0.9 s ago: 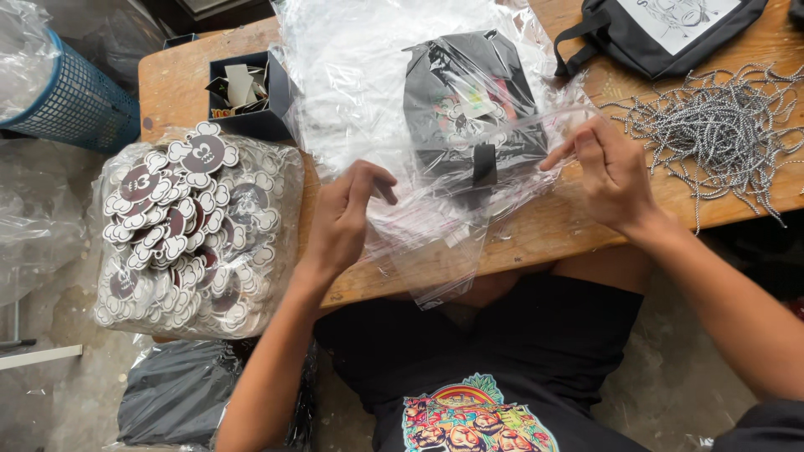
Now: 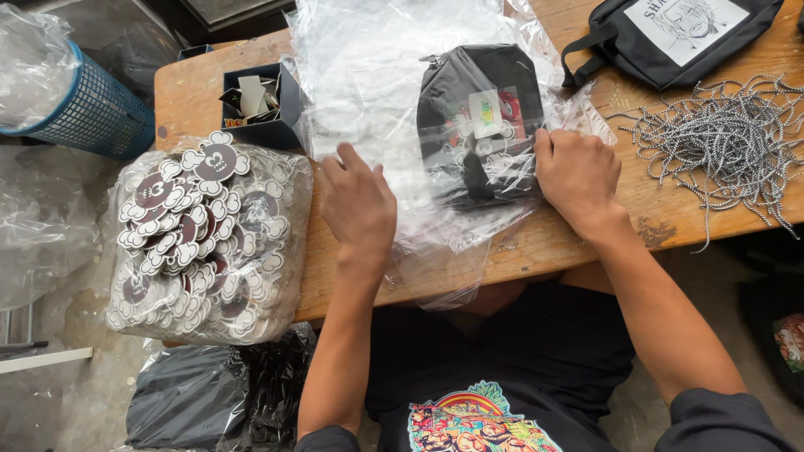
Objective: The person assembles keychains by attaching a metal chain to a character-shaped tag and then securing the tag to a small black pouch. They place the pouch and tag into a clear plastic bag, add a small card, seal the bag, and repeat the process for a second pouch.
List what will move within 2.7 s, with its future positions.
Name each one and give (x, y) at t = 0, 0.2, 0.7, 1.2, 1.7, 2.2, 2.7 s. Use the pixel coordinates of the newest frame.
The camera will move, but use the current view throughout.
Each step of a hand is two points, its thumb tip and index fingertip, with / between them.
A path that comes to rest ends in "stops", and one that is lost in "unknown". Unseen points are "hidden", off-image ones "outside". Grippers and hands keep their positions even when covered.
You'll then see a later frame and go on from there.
black pouch in clear plastic bag: (480, 126) (481, 125) (480, 124) (480, 123) (483, 119) (486, 96) (356, 69)
left hand: (378, 165)/(357, 159) (454, 179)/(457, 153) (460, 211)/(483, 155) (478, 196)/(494, 142) (479, 199)/(493, 143) (478, 154)/(496, 126) (369, 108)/(364, 100)
right hand: (541, 131)/(553, 156) (541, 130)/(553, 152) (541, 134)/(552, 156) (540, 130)/(554, 152) (545, 119)/(558, 145) (484, 231)/(483, 193) (460, 178)/(461, 147)

